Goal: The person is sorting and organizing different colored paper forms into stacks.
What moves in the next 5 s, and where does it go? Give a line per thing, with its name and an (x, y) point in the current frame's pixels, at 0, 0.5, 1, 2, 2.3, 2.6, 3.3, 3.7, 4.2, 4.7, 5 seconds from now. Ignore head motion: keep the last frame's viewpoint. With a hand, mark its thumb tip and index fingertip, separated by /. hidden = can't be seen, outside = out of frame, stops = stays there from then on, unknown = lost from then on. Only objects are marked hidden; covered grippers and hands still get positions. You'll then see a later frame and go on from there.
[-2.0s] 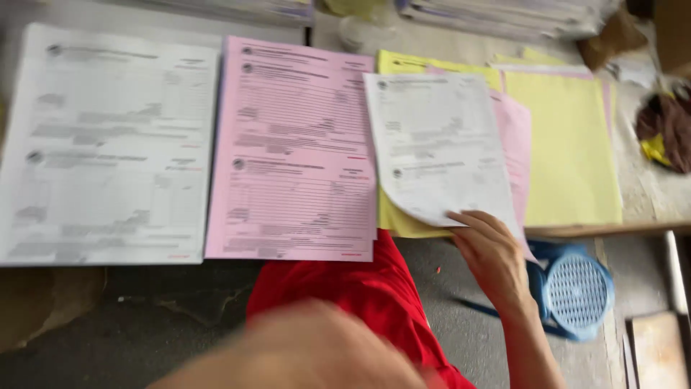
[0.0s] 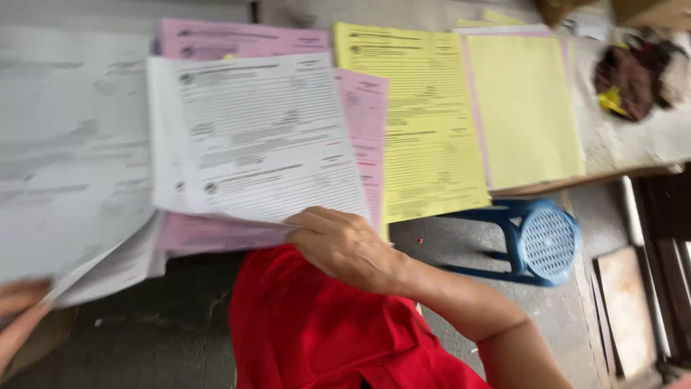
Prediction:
bundle of white, pink and yellow forms: (265, 146) (297, 77) (420, 121) (455, 53) (250, 131) (247, 127) (422, 112) (421, 91) (337, 64) (241, 72) (549, 49)
white printed form: (70, 173) hidden hidden (230, 133) hidden hidden hidden hidden hidden hidden hidden
white printed form: hidden hidden (38, 170) (38, 170) (38, 170) (38, 170) (54, 146) (163, 156) (206, 149) hidden hidden
right hand: (300, 246)/(294, 235) (373, 147)/(382, 112) (446, 206)/(450, 202) (441, 136)/(436, 111) (283, 238)/(262, 208) (310, 161)/(297, 97) (437, 209)/(443, 199) (448, 187)/(451, 177) (375, 161)/(344, 150) (327, 132)/(315, 72) (517, 115)/(515, 114)

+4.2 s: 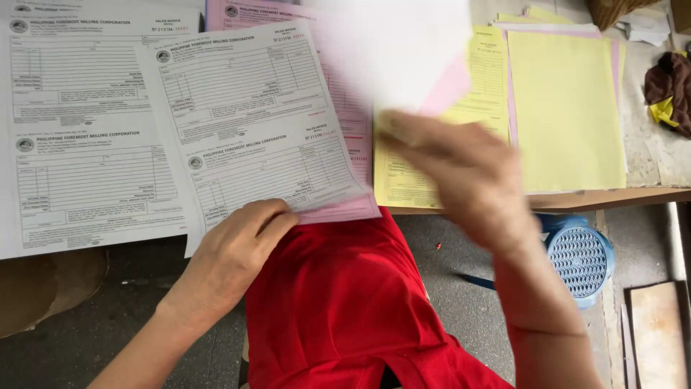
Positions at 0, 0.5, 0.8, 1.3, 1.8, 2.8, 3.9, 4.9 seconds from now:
bundle of white, pink and yellow forms: (399, 54) (308, 54) (621, 52) (464, 110) (470, 95) (506, 52) (460, 106) (461, 112)
white printed form: (86, 135) (86, 135) (86, 135) (229, 91) (243, 109) hidden hidden hidden
white printed form: hidden hidden hidden (97, 118) (97, 118) (97, 118) (57, 101) (275, 95)
pink printed form: hidden hidden hidden hidden hidden (293, 111) (293, 111) (329, 170)
left hand: (272, 232)/(284, 220) (111, 260)/(91, 222) (88, 227)/(83, 207) (259, 205)/(294, 182) (276, 216)/(287, 202) (116, 236)/(102, 187) (47, 200)/(38, 187) (288, 200)/(280, 193)
right hand: (422, 153)/(395, 138) (377, 122)/(376, 60) (577, 117)/(577, 116) (469, 205)/(467, 194) (512, 166)/(507, 158) (562, 90)/(634, 34) (480, 182)/(481, 175) (483, 174)/(486, 165)

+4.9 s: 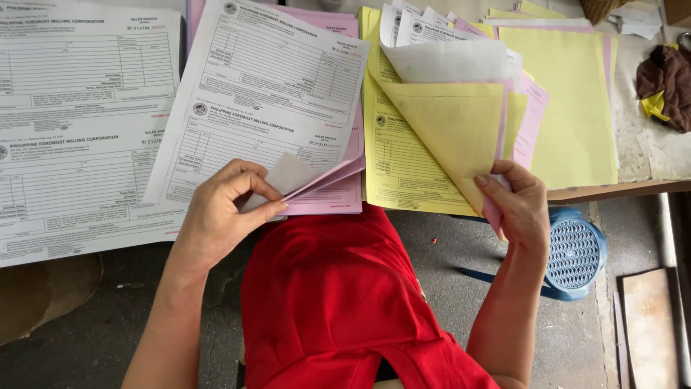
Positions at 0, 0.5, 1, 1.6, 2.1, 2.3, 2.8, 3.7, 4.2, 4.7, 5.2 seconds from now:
bundle of white, pink and yellow forms: (459, 113) (590, 86) (405, 126) (422, 95) (513, 53) (500, 32) (453, 39) (407, 63) (419, 79) (582, 82) (558, 103)
white printed form: (265, 108) (318, 110) hidden hidden hidden hidden hidden hidden hidden hidden hidden
pink printed form: (324, 178) (409, 110) hidden hidden hidden hidden hidden hidden hidden hidden hidden
left hand: (284, 209)/(275, 201) (338, 189)/(363, 172) (410, 211)/(420, 203) (451, 181)/(434, 168) (307, 69)/outside outside (292, 25)/(279, 14) (226, 67)/(230, 70) (277, 98)/(220, 47) (154, 154)/(140, 121) (78, 196)/(59, 177)
right hand: (483, 176)/(485, 166) (662, 129)/(646, 88) (482, 165)/(462, 151) (490, 142)/(474, 128) (660, 63)/(638, 54) outside (563, 91)/(611, 65) (548, 80)/(576, 52) (496, 116)/(567, 74) (613, 145)/(652, 127) (548, 158)/(602, 131)

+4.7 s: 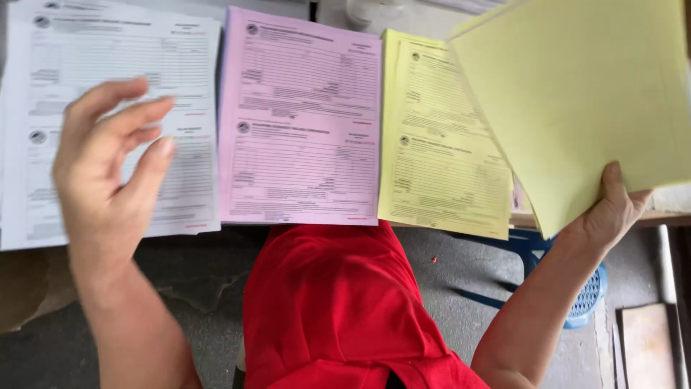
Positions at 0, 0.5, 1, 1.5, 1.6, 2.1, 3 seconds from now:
bundle of white, pink and yellow forms: (578, 103) (555, 122) stops
white printed form: (119, 124) (119, 124) (119, 124) (119, 115) (105, 113) (202, 50) (327, 108)
pink printed form: (304, 121) (304, 121) (304, 121) (304, 121) (304, 121) (304, 121) (279, 184)
white printed form: hidden hidden hidden hidden hidden (93, 127) (123, 125)
left hand: (177, 139)/(168, 107) (102, 173)/(87, 154) outside (37, 252)/(6, 232) (87, 244)/(59, 224) (124, 234)/(117, 212) (88, 226)/(86, 226)
right hand: (606, 161)/(642, 146) (545, 172)/(596, 149) (227, 208)/(211, 173) (124, 198)/(137, 193) (122, 196)/(143, 188) (256, 27)/outside (315, 202)/(329, 200)

